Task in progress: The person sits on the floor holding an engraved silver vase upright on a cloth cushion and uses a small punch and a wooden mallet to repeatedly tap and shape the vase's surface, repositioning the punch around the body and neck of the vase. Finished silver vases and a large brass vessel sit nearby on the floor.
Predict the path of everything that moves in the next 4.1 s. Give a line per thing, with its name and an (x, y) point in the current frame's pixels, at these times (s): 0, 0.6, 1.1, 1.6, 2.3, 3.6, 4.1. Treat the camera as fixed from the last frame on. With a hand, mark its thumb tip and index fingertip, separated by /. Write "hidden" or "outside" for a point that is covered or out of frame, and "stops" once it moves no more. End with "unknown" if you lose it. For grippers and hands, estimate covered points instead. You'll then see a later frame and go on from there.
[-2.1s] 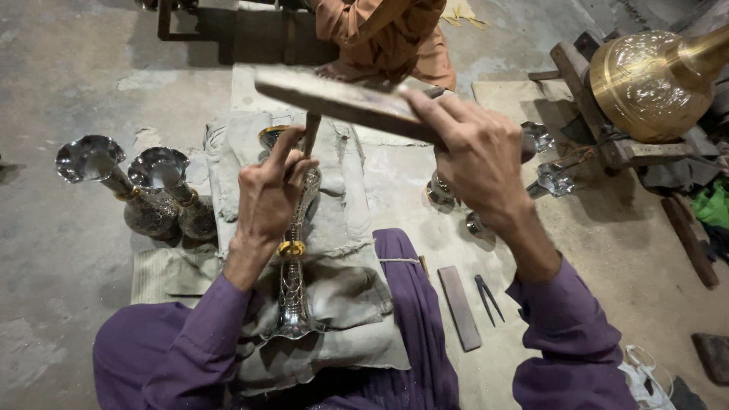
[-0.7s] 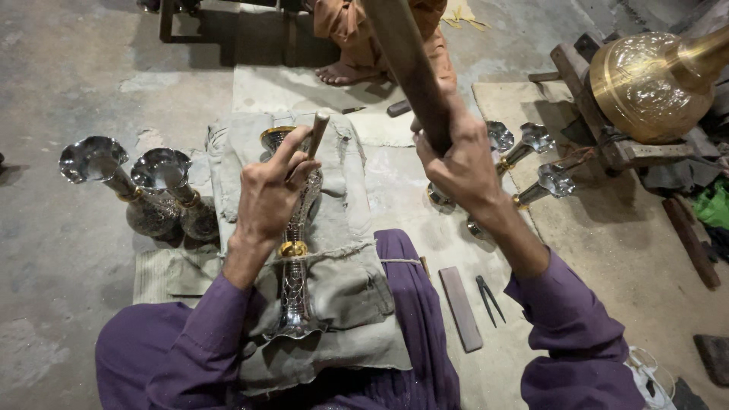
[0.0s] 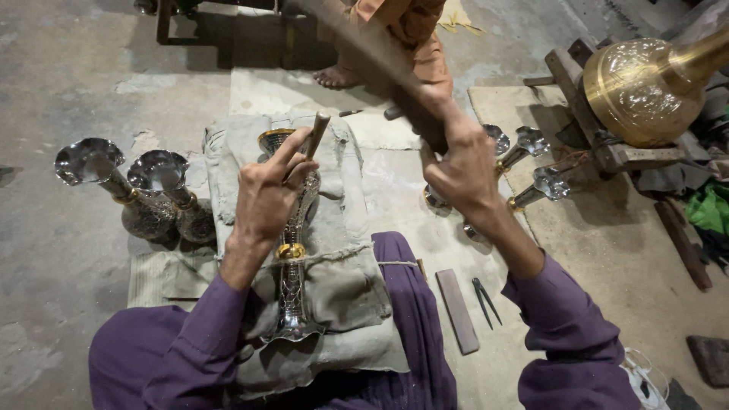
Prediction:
flat wooden mallet: (385, 71) (415, 69) (433, 183) (403, 101) (403, 91) (386, 115) (391, 117)
small metal punch: (314, 141) (310, 139) (295, 130) (317, 139) (317, 137) (313, 131) (317, 129)
left hand: (314, 161)/(308, 126) (308, 158)/(304, 126) (297, 159)/(293, 115) (303, 166)/(317, 133) (308, 167)/(317, 131) (298, 156)/(309, 121) (311, 157)/(313, 122)
right hand: (432, 134)/(423, 90) (435, 140)/(421, 97) (370, 245)/(384, 225) (410, 178)/(422, 139) (424, 158)/(408, 97) (441, 152)/(421, 98) (440, 154)/(426, 103)

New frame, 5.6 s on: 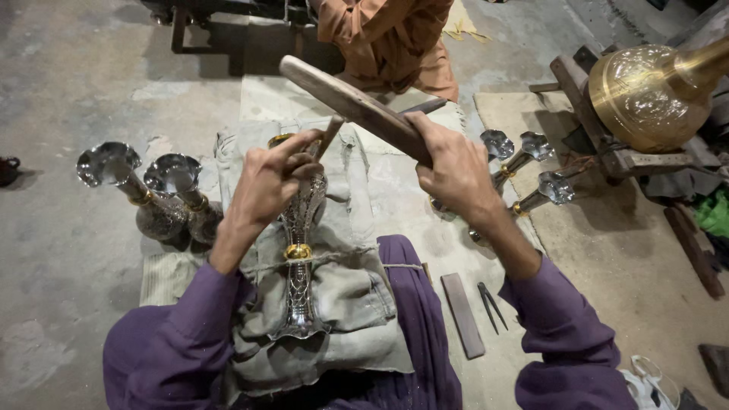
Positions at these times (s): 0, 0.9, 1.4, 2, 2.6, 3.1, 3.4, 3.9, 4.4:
flat wooden mallet: (367, 114) (320, 256) (223, 398) (434, 241) (390, 197) (393, 181) (384, 185) (383, 180) (415, 132)
small metal punch: (326, 141) (251, 241) (257, 256) (284, 207) (320, 203) (322, 204) (321, 206) (318, 197) (318, 197)
left hand: (307, 164)/(321, 129) (278, 231)/(259, 201) (286, 274)/(259, 247) (289, 227)/(277, 182) (305, 227)/(323, 189) (304, 226)/(326, 191) (306, 227)/(327, 195) (310, 223)/(319, 185) (308, 225)/(318, 185)
right hand: (423, 157)/(410, 121) (350, 333)/(349, 306) (322, 358)/(311, 335) (366, 301)/(381, 287) (414, 235)/(420, 195) (433, 208)/(420, 173) (433, 212)/(412, 171) (425, 204)/(406, 168) (436, 187)/(436, 135)

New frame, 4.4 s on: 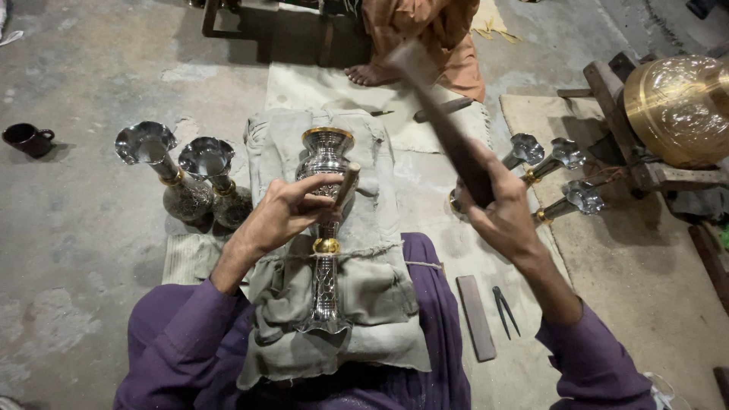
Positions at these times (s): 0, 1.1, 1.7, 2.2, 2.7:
flat wooden mallet: (447, 131) (415, 182) (441, 168) (453, 181) (475, 253)
left hand: (332, 217)/(344, 178) (335, 216)/(348, 179) (333, 216)/(346, 181) (329, 217)/(342, 182) (339, 225)/(357, 187)
right hand: (463, 188)/(469, 135) (454, 205)/(443, 171) (453, 201)/(457, 169) (456, 207)/(458, 181) (398, 301)/(408, 282)

